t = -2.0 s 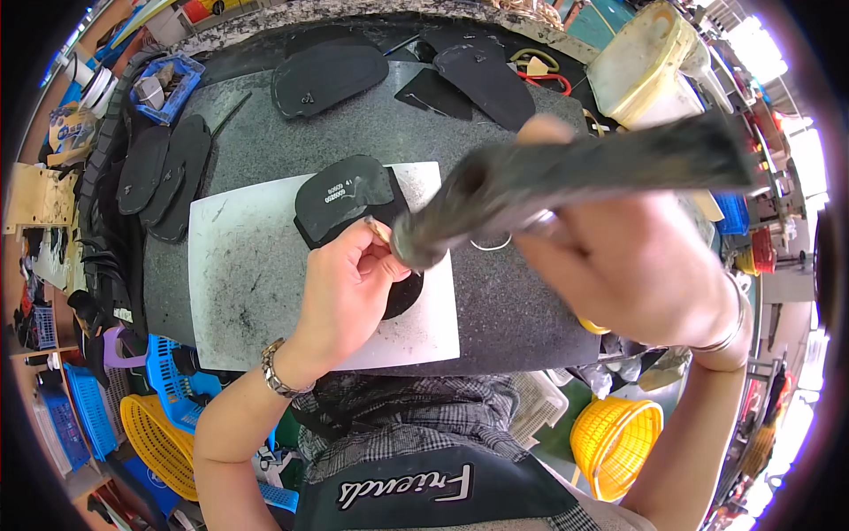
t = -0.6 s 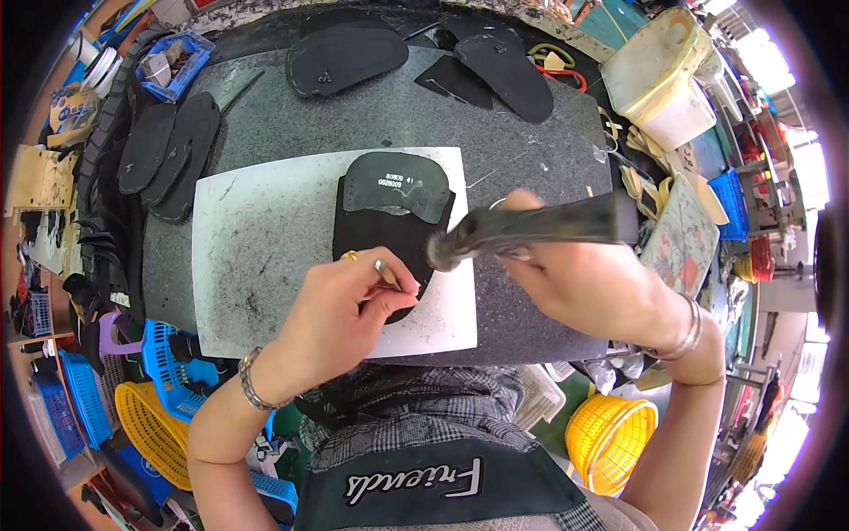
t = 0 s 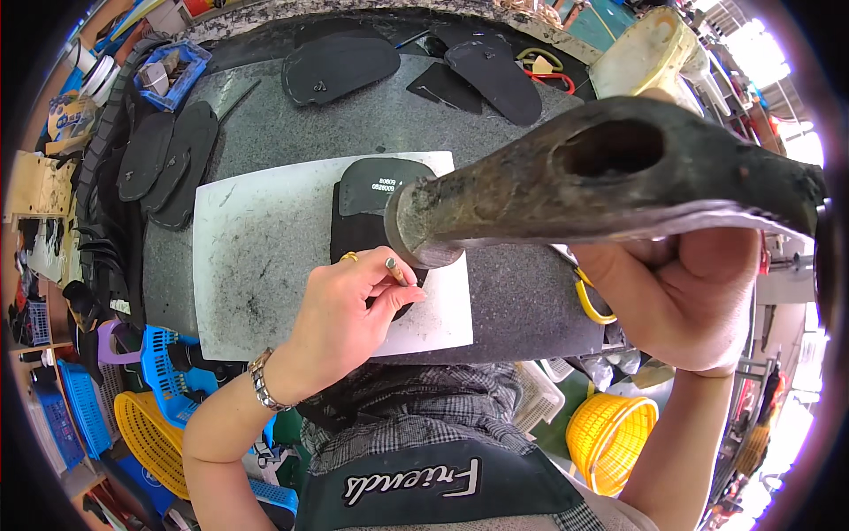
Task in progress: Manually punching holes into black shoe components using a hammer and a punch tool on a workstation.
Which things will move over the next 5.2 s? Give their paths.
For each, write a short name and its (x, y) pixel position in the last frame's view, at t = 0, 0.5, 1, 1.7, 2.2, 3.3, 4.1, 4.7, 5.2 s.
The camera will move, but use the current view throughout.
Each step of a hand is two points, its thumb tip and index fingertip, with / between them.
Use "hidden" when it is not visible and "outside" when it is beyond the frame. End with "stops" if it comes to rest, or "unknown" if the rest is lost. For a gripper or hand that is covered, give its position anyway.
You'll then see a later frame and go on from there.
metal hammer: (604, 179) (574, 203) (569, 205) (570, 194) (591, 162) (544, 204) (571, 106) (536, 152) (531, 113)
slim metal punch tool: (397, 272) hidden hidden (400, 232) hidden (421, 227) (419, 210) (417, 198) (399, 178)
left hand: (417, 293)/(406, 283) (420, 288)/(418, 268) (421, 288)/(414, 279) (430, 264)/(420, 255) (437, 265)/(427, 250) (438, 247)/(432, 239) (430, 222)/(422, 216) (437, 219)/(426, 213) (433, 205)/(420, 198)
right hand: (576, 235)/(568, 147) (548, 228)/(541, 181) (534, 239)/(533, 177) (560, 233)/(543, 190) (557, 218)/(540, 168) (549, 232)/(523, 192) (553, 164)/(535, 130) (553, 183)/(520, 160) (553, 170)/(526, 142)

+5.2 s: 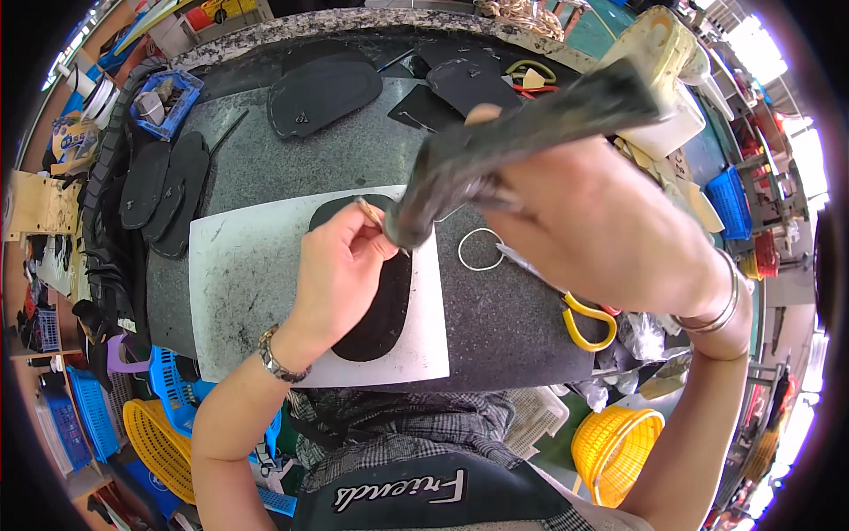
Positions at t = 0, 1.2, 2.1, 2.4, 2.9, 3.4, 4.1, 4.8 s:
metal hammer: (484, 149) (473, 144) (478, 136) (458, 124) (471, 121) (468, 162) (466, 198) (477, 199)
slim metal punch tool: (371, 214) hidden (376, 196) (377, 202) (378, 212) (379, 222) (152, 227) (338, 365)
black leather shoe piece: (382, 285) (382, 285) (382, 285) (382, 285) (382, 285) (375, 292) (318, 93) (318, 93)
black leather shoe piece: (145, 185) (145, 185) (145, 185) (145, 185) (145, 185) (145, 185) (153, 192) (335, 224)
left hand: (405, 238)/(393, 231) (411, 231)/(401, 223) (404, 217)/(393, 211) (413, 223)/(399, 214) (413, 202)/(399, 200) (376, 267)/(348, 226) (177, 224)/(157, 206) (321, 311)/(319, 292)
right hand: (509, 208)/(479, 181) (498, 196)/(469, 170) (492, 176)/(477, 159) (490, 160)/(470, 137) (504, 162)/(485, 140) (468, 195)/(455, 177) (458, 221)/(468, 212) (458, 224)/(458, 210)

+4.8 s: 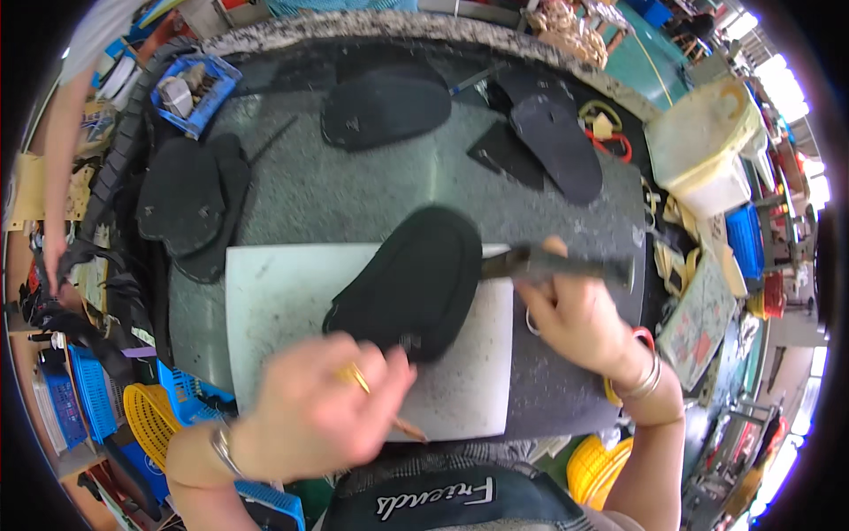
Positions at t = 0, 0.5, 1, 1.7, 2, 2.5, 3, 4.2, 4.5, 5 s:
metal hammer: (547, 264) (469, 407) (491, 405) (523, 373) (526, 374) (526, 366) (527, 360) (617, 351) (577, 368) (605, 349)
slim metal punch tool: (406, 429) (359, 415) (355, 407) (358, 375) (393, 388) (409, 360) (423, 355) (420, 346) (420, 329) (426, 327)
black leather shoe piece: (409, 285) (407, 354) (419, 357) (417, 334) stops
left hand: (385, 372)/(388, 356) (359, 424)/(367, 417) (385, 419)/(390, 407) (385, 385)/(393, 374) (408, 396)/(419, 384) (428, 378)/(429, 368) (429, 380)/(430, 372) (442, 367)/(429, 362) (448, 358)/(439, 352) (446, 355)/(439, 347)
right hand: (525, 287)/(527, 273) (481, 400)/(475, 383) (504, 409)/(487, 385) (523, 378)/(530, 368) (526, 382)/(530, 370) (526, 374)/(533, 365) (527, 369)/(532, 359) (578, 384)/(572, 369) (573, 383)/(558, 365) (571, 380)/(564, 357)

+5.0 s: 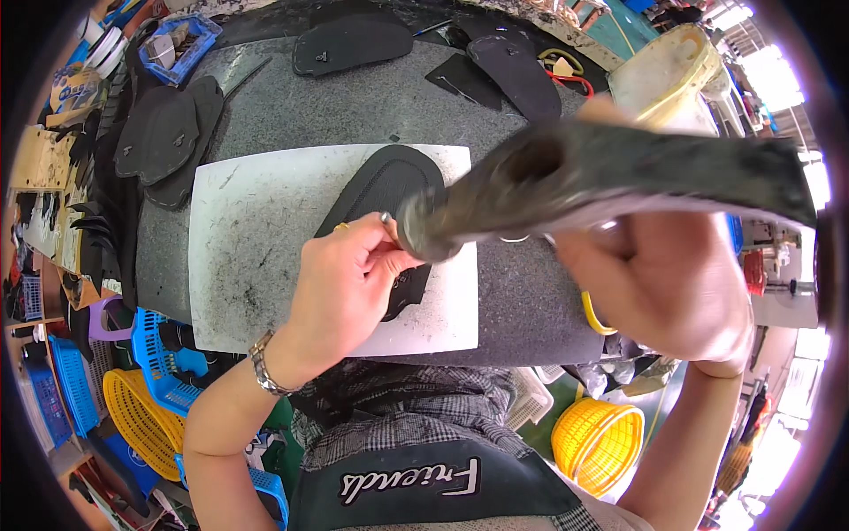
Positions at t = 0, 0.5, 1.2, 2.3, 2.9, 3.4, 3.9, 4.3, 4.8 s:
metal hammer: (577, 173) (607, 120) (602, 81) (569, 108) (582, 78) (603, 60) (466, 235) (438, 278) (444, 236)
slim metal punch tool: (391, 228) (386, 228) (403, 226) (440, 235) (423, 217) (415, 204) (240, 223) (292, 251) (325, 246)
black leather shoe piece: (381, 206) (381, 206) (381, 206) (381, 206) (381, 206) (381, 206) (376, 233) (353, 235) (353, 235)
left hand: (414, 259)/(405, 250) (407, 243)/(402, 241) (414, 243)/(407, 239) (422, 236)/(414, 233) (423, 231)/(418, 224) (425, 221)/(416, 218) (268, 227)/(268, 216) (316, 261)/(314, 250) (328, 262)/(324, 252)
right hand: (549, 228)/(530, 174) (592, 196)/(584, 133) (586, 157)/(582, 92) (571, 155)/(557, 117) (556, 155)/(541, 101) (579, 124)/(570, 70) (484, 255)/(474, 240) (451, 294)/(436, 263) (465, 279)/(461, 245)

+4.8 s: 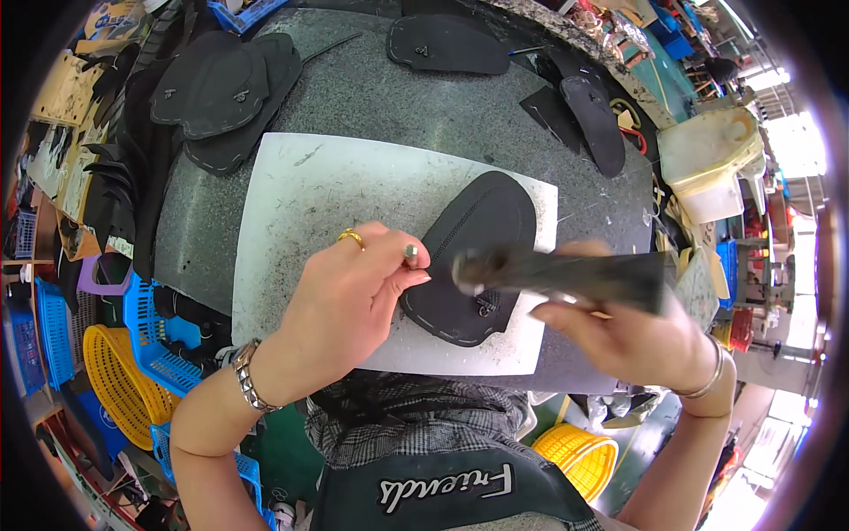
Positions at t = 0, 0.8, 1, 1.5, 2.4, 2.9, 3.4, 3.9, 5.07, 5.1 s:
metal hammer: (544, 273) (643, 204) (675, 191) (581, 275) (546, 304) (565, 308) (570, 314) (635, 297) (658, 228) (674, 224)
slim metal punch tool: (411, 256) (402, 232) (401, 236) (391, 301) (436, 209) (474, 208) (455, 275) hidden (473, 241) (474, 245)
black leather shoe piece: (470, 252) (470, 252) (470, 252) (503, 277) (521, 279) (528, 280) (531, 291) stops
left hand: (409, 272)/(412, 262) (418, 251)/(412, 249) (420, 257)/(411, 252) (415, 296)/(400, 287) (464, 236)/(462, 228) (493, 243)/(496, 230) (474, 298)/(478, 291) (488, 308)/(490, 298) (491, 271)/(480, 264) (490, 272)/(480, 263)
right hand: (556, 316)/(557, 285) (618, 263)/(634, 206) (640, 250)/(675, 191) (591, 319)/(593, 283) (569, 335)/(572, 319) (582, 337)/(580, 311) (579, 340)/(580, 312) (633, 327)/(649, 288) (650, 300)/(658, 257) (658, 292)/(666, 251)

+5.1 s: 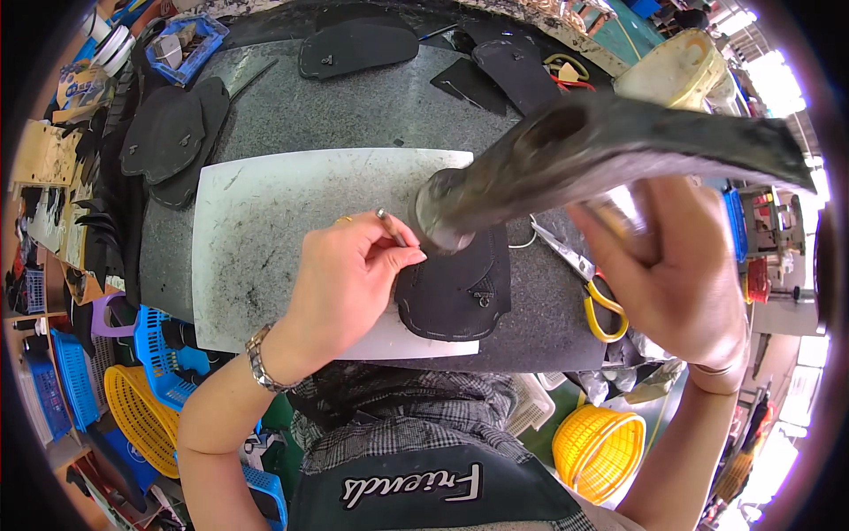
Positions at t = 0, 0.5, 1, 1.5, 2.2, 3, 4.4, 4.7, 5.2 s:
metal hammer: (584, 149) (582, 128) (537, 227) (588, 214) (490, 245) (520, 260) (570, 183) (570, 161) (533, 193)
slim metal punch tool: (393, 228) (397, 225) (383, 244) (391, 278) (354, 257) (360, 246) hidden (373, 215) hidden
black leather shoe piece: (454, 265) (454, 265) (454, 265) (325, 217) (357, 205) stops
left hand: (414, 252)/(403, 246) (414, 245)/(408, 239) (379, 256)/(357, 234) (371, 299)/(348, 282) (371, 288)/(373, 271) (384, 276)/(381, 268) (397, 258)/(392, 258) (392, 244)/(392, 242) (407, 254)/(403, 246)
right hand: (588, 236)/(581, 183) (583, 216)/(579, 166) (564, 277)/(566, 243) (569, 263)/(574, 231) (521, 264)/(520, 244) (528, 276)/(519, 258) (537, 251)/(513, 188) (558, 232)/(529, 169) (546, 227)/(512, 177)

